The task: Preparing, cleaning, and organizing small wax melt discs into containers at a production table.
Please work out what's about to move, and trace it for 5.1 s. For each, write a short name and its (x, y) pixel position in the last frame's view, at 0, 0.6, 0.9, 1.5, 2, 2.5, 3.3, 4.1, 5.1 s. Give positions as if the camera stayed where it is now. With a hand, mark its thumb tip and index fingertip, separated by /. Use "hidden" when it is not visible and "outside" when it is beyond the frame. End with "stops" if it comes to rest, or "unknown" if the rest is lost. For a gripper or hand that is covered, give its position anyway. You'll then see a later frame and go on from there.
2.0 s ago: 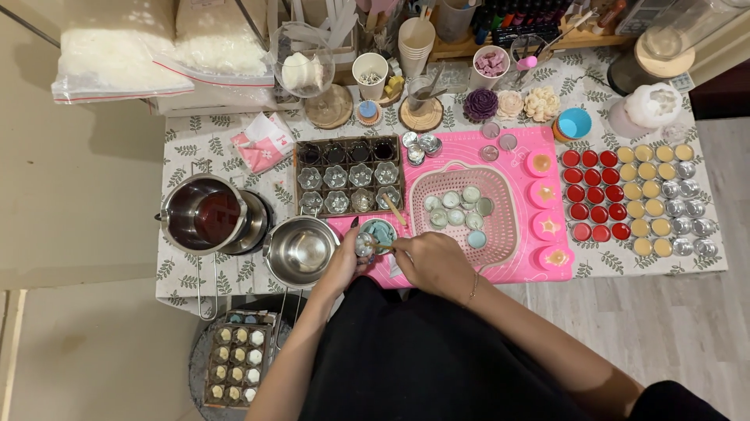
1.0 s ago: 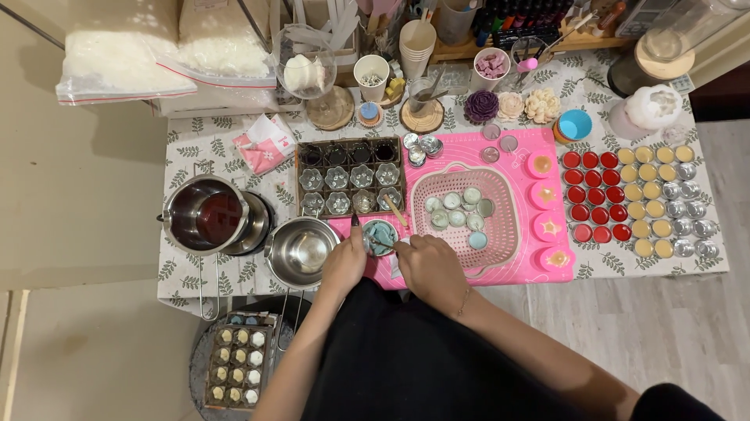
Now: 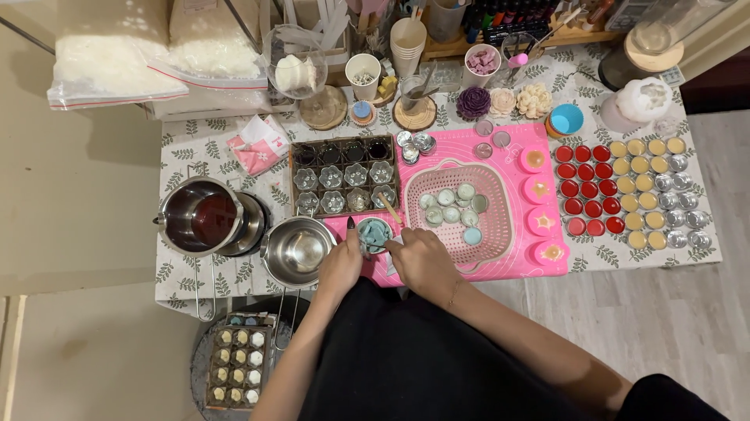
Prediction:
small metal spoon: (382, 246) (385, 240) (388, 246) (403, 242) (406, 226) (400, 234) (398, 234) (404, 242) (429, 263)
white tissue: (390, 264) (390, 264) (390, 264) (390, 264) (390, 264) (390, 264) (414, 271) (417, 272) (412, 256)
left hand: (351, 230)/(358, 254) (351, 232)/(355, 244) (354, 237)/(352, 237) (415, 159)/(404, 138) (419, 150)/(419, 127) (357, 187)/(339, 171) (406, 266)/(406, 263) (418, 279)/(410, 256) (431, 288)/(423, 263)
right hand: (393, 254)/(388, 244) (400, 251)/(398, 243) (403, 254)/(397, 245) (419, 251)/(410, 242) (425, 243)/(417, 235) (419, 244)/(409, 234) (415, 244)/(406, 234) (416, 248)/(407, 239) (446, 270)/(451, 263)

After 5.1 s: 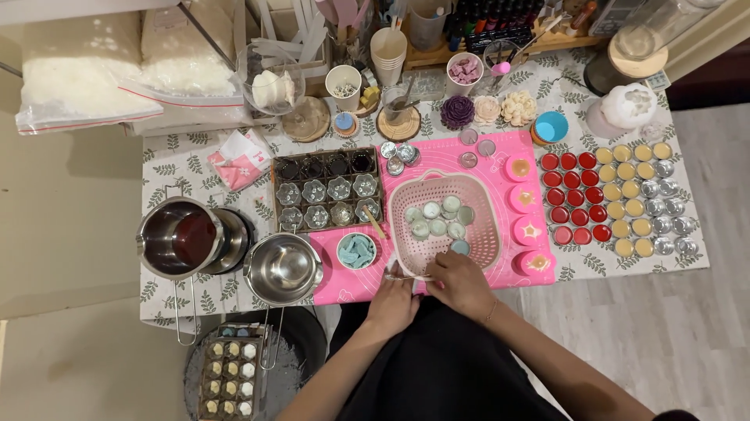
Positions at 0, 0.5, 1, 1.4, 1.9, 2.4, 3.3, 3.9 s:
small metal spoon: (412, 277) (455, 257) (503, 235) (506, 233) (479, 227) stops
white tissue: (395, 271) (402, 279) (449, 274) (449, 274) (449, 274) (449, 274) hidden hidden
left hand: (417, 300)/(410, 274) (403, 298)/(401, 286) (456, 257)/(468, 249) (452, 254)/(461, 246) (432, 255)/(435, 247) (422, 244)/(429, 212) (433, 256)/(437, 243) (442, 261)/(443, 250)
right hand: (429, 284)/(435, 278) (455, 266)/(450, 261) (526, 251)/(522, 242) (529, 246)/(522, 238) (502, 240)/(495, 233) (497, 238)/(491, 229) stops

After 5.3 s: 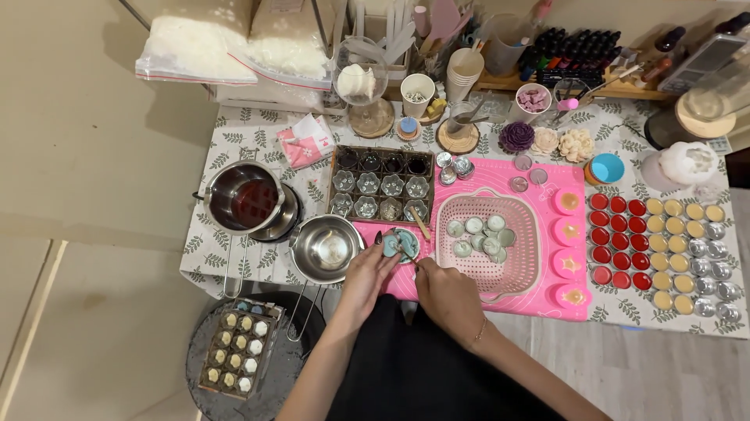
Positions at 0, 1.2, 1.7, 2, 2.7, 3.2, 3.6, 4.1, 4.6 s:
small metal spoon: (409, 256) (408, 258) (406, 256) (411, 255) (417, 255) (416, 259) (419, 254) (418, 257) (430, 257)
right hand: (420, 272)/(422, 270) (418, 271)/(421, 277) (417, 270)/(421, 276) (422, 267)/(424, 272) (431, 262)/(425, 260) (434, 270)/(425, 276) (431, 266)/(427, 262) (430, 265)/(421, 266) (444, 267)/(437, 267)

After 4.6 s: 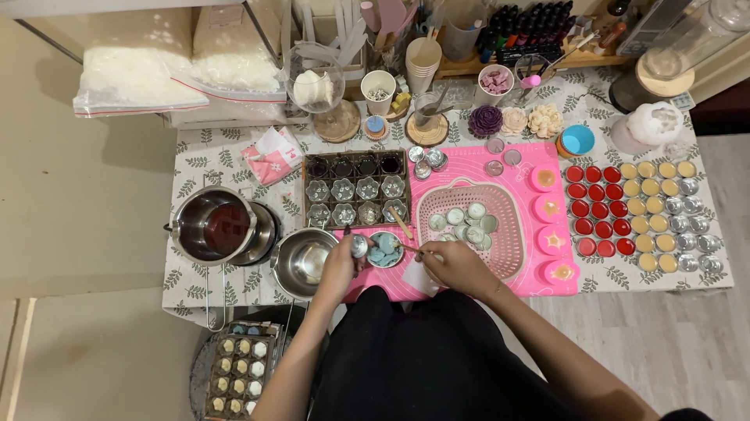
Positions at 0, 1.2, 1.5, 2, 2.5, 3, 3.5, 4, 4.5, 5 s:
small metal spoon: (410, 248) (402, 254) (408, 255) (418, 258) (429, 261) (429, 261) (412, 256) (395, 250) stops
aluminium tealight cup: (359, 246) (354, 251) (357, 254) (391, 245) (441, 177) (453, 157) stops
left hand: (347, 235)/(372, 247) (341, 249)/(364, 238) (342, 250)/(366, 240) (376, 241)/(395, 242) (368, 228)/(380, 222) (354, 263)/(351, 249) (378, 253)/(366, 236) (366, 241)/(364, 234) (370, 237)/(366, 236) (376, 237)/(372, 239)
right hand: (425, 256)/(419, 257) (428, 277)/(413, 250) (417, 266)/(412, 242) (395, 259)/(396, 228) (432, 194)/(439, 177) (444, 165)/(453, 155) (417, 261)/(422, 253) (410, 260)/(414, 259) stops

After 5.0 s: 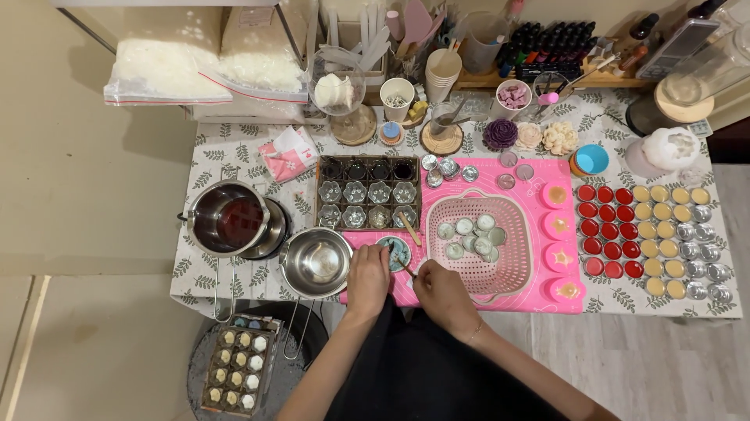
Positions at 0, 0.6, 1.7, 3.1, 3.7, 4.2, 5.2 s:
small metal spoon: (405, 268) (418, 266) (390, 258) (375, 269) stops
flat wooden stick: (410, 229) (410, 229) (410, 229) (392, 263) (392, 266) (394, 266) (398, 261)
left hand: (386, 250)/(381, 251) (386, 248)/(383, 245) (385, 259)/(385, 262) (373, 277)/(381, 278) (370, 279)/(376, 280) (371, 279)/(375, 281) (370, 279)/(376, 287)
right hand: (418, 278)/(421, 276) (428, 274)/(433, 272) (425, 272)/(430, 273) (415, 273)/(408, 260) stops

